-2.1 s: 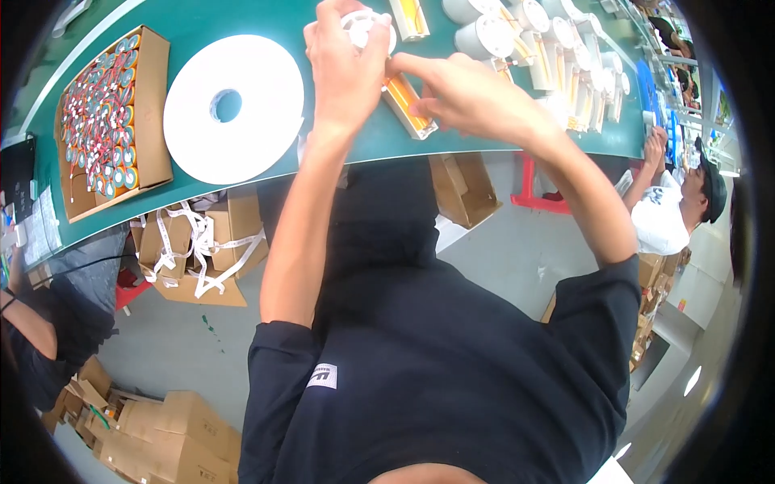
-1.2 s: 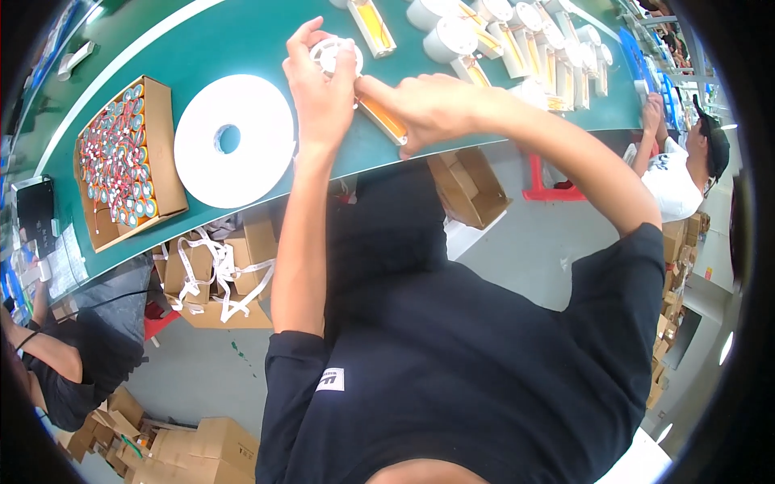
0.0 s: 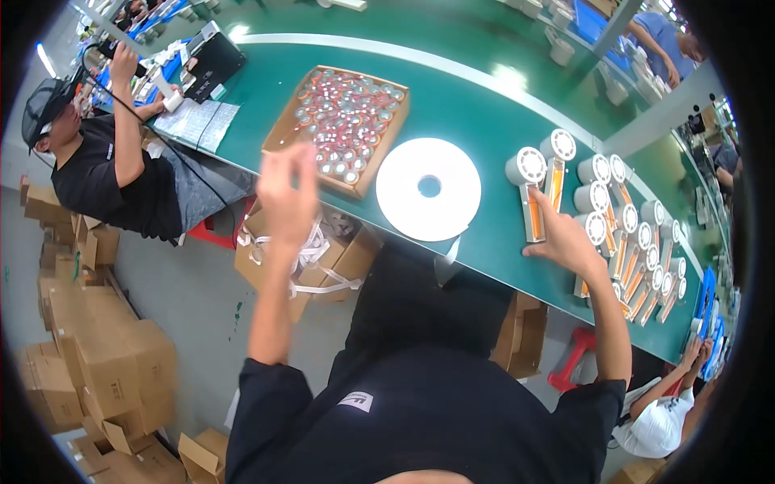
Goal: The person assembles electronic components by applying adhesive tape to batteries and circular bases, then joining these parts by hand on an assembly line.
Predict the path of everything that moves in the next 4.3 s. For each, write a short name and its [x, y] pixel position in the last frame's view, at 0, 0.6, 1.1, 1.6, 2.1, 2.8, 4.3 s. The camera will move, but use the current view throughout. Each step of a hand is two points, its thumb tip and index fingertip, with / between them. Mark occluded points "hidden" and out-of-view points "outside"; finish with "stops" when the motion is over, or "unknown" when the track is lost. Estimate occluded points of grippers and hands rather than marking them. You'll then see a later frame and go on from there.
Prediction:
orange cylindrical battery with wires: hidden hidden [373, 191] [484, 292] [444, 292] [506, 284] [541, 242]
large white tape roll: [429, 189] [429, 189] [429, 189] [424, 187] [410, 162] [432, 221] [449, 213]
left hand: [312, 157]/[311, 148] [291, 129]/[287, 112] [352, 195]/[361, 156] [394, 244]/[425, 193] [412, 231]/[405, 174] [425, 285]/[431, 235] [483, 273]/[453, 224]
right hand: [530, 253]/[533, 190] [536, 264]/[546, 222] [459, 235]/[469, 189] [475, 297]/[483, 274] [432, 317]/[438, 291] [492, 298]/[506, 268] [517, 245]/[539, 233]

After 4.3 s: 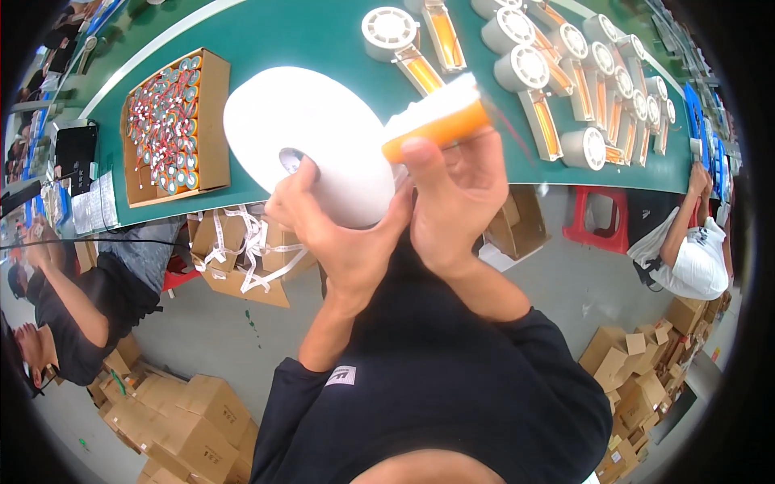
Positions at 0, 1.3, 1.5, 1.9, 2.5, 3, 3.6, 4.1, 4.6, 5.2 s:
white handheld fan housing with orange battery: [404, 51] [404, 51] [404, 51] [404, 51] [404, 51] [404, 51] outside [442, 37] stops
orange cylindrical battery with wires: [438, 126] [439, 50] [405, 138] [377, 166] [398, 161] [388, 84] [415, 14] [513, 130] [461, 162] [441, 156]
large white tape roll: [309, 148] [279, 122] stops
white handheld fan housing: outside outside outside outside outside [336, 115] [428, 132] [416, 133] [410, 138] [399, 135]
left hand: [398, 190]/[317, 160] [325, 148]/[280, 116] [229, 51]/[228, 40] outside outside [314, 120]/[295, 74] [410, 118]/[396, 80] [406, 98]/[383, 67] [418, 97]/[390, 67] [423, 102]/[394, 72]
right hand: [396, 150]/[431, 112] [457, 50]/[427, 27] [389, 154]/[398, 114] [367, 189]/[377, 137] [379, 179]/[401, 136] [377, 100]/[384, 75] [406, 23]/[417, 11] [504, 134]/[526, 92] [455, 169]/[461, 129] [444, 167]/[434, 134]

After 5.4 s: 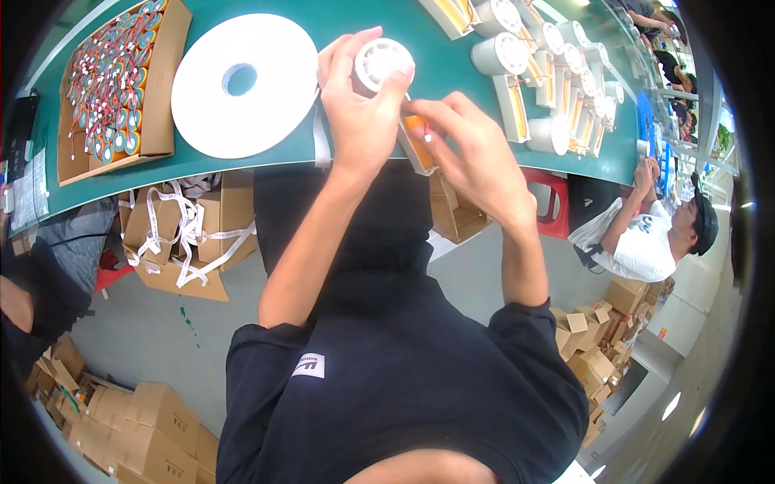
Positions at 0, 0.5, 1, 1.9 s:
orange cylindrical battery with wires: [417, 133] [417, 140] [418, 145] [406, 145]
right hand: [421, 134]/[414, 106] [421, 147]/[418, 126] [411, 134]/[410, 117] [410, 185]/[399, 113]

